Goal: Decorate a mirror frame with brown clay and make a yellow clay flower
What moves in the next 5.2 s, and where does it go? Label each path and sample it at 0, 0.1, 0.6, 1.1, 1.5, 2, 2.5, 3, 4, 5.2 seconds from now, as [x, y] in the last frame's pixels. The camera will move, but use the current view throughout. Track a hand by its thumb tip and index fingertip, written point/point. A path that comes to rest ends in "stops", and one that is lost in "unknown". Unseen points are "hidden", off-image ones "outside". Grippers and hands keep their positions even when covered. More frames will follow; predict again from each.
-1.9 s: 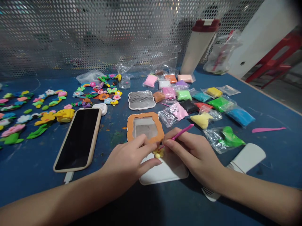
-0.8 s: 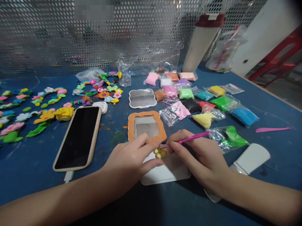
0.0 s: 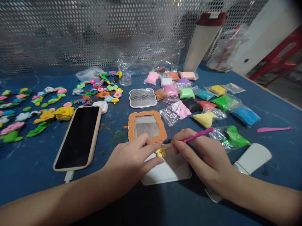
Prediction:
thin magenta sculpting tool: [191, 139] [190, 139] [185, 141] [194, 138] [190, 140] [188, 141] [187, 140] [184, 143] [190, 148] [178, 138]
left hand: [159, 156]/[160, 147] [159, 156]/[160, 147] [159, 157]/[160, 147] [160, 160]/[157, 151] [162, 164]/[160, 148] [162, 161]/[160, 150] [161, 160]/[159, 150] [161, 160]/[158, 152] [160, 161]/[162, 149] [161, 161]/[160, 155]
right hand: [178, 143]/[175, 151] [177, 143]/[174, 151] [173, 146]/[171, 155] [181, 141]/[180, 152] [179, 144]/[176, 153] [178, 146]/[174, 154] [177, 145]/[174, 153] [174, 147]/[172, 157] [177, 154]/[172, 162] [170, 140]/[169, 151]

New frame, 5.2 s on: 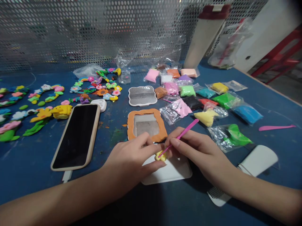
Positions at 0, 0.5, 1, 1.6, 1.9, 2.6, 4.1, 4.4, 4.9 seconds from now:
thin magenta sculpting tool: [178, 137] [180, 139] [199, 124] [198, 172] [209, 162] [188, 125] [195, 146] stops
bag of pale yellow clay: [206, 117] [206, 117] [206, 117] [206, 117] [206, 117] [206, 117] [215, 109] [204, 119] [198, 124]
left hand: [161, 160]/[160, 154] [161, 159]/[161, 152] [166, 169]/[158, 150] [155, 160]/[159, 155] [160, 163]/[159, 152] [143, 140]/[145, 146] [165, 172]/[172, 152] [161, 166]/[172, 156] [161, 148]/[163, 137]
right hand: [171, 140]/[169, 151] [170, 142]/[171, 154] [188, 127]/[177, 129] [185, 173]/[166, 172] [193, 162]/[174, 164] [185, 132]/[204, 145] [207, 112]/[212, 90] [198, 127]/[203, 102] [202, 116]/[200, 115]

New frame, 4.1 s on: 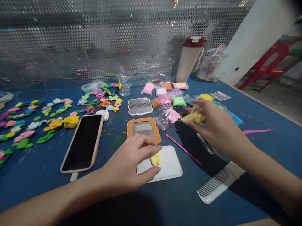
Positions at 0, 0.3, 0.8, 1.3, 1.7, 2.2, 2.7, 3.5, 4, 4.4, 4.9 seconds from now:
bag of pale yellow clay: [194, 117] [182, 125] [179, 128] [197, 127] [197, 127] [184, 126] [180, 120] [191, 116] stops
bag of bright yellow clay: [206, 97] [206, 97] [206, 97] [206, 97] [206, 94] [212, 92] [212, 92] [212, 92] [211, 95] [227, 76] hidden
zip bag of light pink clay: [171, 116] [171, 116] [171, 116] [171, 116] [171, 116] [169, 114] [195, 160] [195, 160] [196, 149] [190, 138] [190, 138]
left hand: [156, 168]/[163, 152] [154, 163]/[163, 156] [152, 147]/[153, 139] [148, 146]/[153, 146] [149, 148]/[153, 150] [150, 144]/[155, 146] [184, 111]/[182, 113] [190, 97]/[187, 90] [189, 143]/[192, 145] [183, 121]/[179, 124] [165, 116]/[165, 126]
right hand: [189, 119]/[191, 103] [179, 131]/[183, 113] [181, 122]/[181, 122] [201, 99]/[201, 94] [208, 97]/[207, 96] [188, 116]/[187, 117] [192, 111]/[191, 114] [199, 99]/[197, 96] [204, 98]/[203, 94] [214, 86]/[211, 82] [176, 125]/[171, 110]

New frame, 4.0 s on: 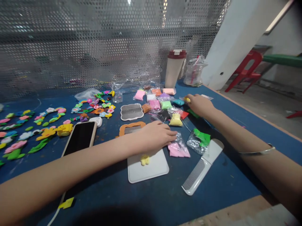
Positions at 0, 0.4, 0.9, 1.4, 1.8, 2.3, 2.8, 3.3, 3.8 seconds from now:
bag of bright yellow clay: [188, 100] [193, 86] [140, 114] [143, 123] [149, 124] [147, 125] [147, 121] [150, 123] [155, 129]
zip bag of light pink clay: [178, 148] [170, 137] stops
left hand: [172, 142]/[175, 144] [164, 123]/[163, 126] [147, 120]/[148, 128] [158, 131]/[152, 141] [161, 134]/[153, 143] [160, 131]/[155, 143] [156, 132]/[152, 143] [148, 123]/[140, 125] [157, 137]/[156, 135]
right hand: [187, 102]/[186, 99] [191, 92]/[189, 89] [157, 127]/[151, 114] [152, 136]/[157, 143] [149, 150]/[162, 144] [155, 140]/[166, 148] [171, 123]/[171, 129] [158, 138]/[158, 122] [162, 136]/[159, 132]

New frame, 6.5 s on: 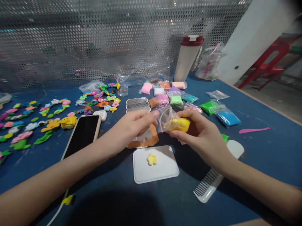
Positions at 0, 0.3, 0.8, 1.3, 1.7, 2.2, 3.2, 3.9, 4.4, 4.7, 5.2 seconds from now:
bag of bright yellow clay: [177, 124] [175, 129] [173, 137] [169, 133] [166, 139] [169, 152] [165, 161] [197, 127] hidden hidden hidden
bright yellow clay lump: hidden hidden hidden hidden hidden hidden hidden [149, 129] [156, 126] [155, 127] [150, 132]
left hand: [158, 116]/[159, 129] [159, 117]/[154, 132] [165, 127]/[165, 137] [175, 139]/[166, 134] [169, 139]/[167, 138] [169, 133]/[163, 143] [167, 137]/[161, 151] [162, 115]/[157, 133] [168, 128]/[165, 139] [164, 128]/[163, 137] [164, 131]/[158, 143]
right hand: [172, 133]/[175, 120] [173, 131]/[174, 122] [168, 137]/[166, 132] [170, 133]/[174, 135] [170, 132]/[169, 138] [172, 131]/[175, 136] [169, 138]/[174, 147] [176, 124]/[177, 118] [169, 129]/[161, 128] [166, 131]/[167, 135] [164, 136]/[165, 132]

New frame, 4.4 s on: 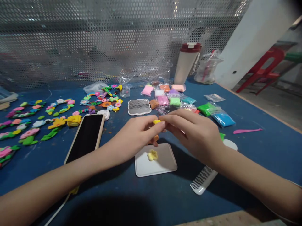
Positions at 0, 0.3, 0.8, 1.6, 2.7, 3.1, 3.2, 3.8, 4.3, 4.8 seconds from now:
bright yellow clay lump: [157, 122] [156, 124] [152, 127] [152, 131] [145, 123] [141, 129] [139, 132] [138, 139] [145, 142] [138, 141]
tiny yellow clay ball: hidden hidden [167, 129] [165, 135] [171, 130] [172, 133] [170, 131] [164, 138] [164, 142] [162, 143]
left hand: [168, 124]/[165, 134] [164, 124]/[163, 133] [164, 127]/[158, 137] [168, 131]/[160, 141] [156, 116]/[150, 123] [160, 128]/[155, 137] [158, 131]/[153, 140] [150, 140]/[148, 144] [154, 147]/[155, 140] [153, 140]/[152, 147]
right hand: [168, 125]/[161, 124] [166, 127]/[166, 132] [164, 131]/[165, 128] [164, 138]/[165, 135] [167, 132]/[168, 132] [166, 136]/[167, 136] [166, 133]/[163, 134] [163, 141]/[158, 138] [162, 143]/[162, 143] [161, 146]/[162, 145]

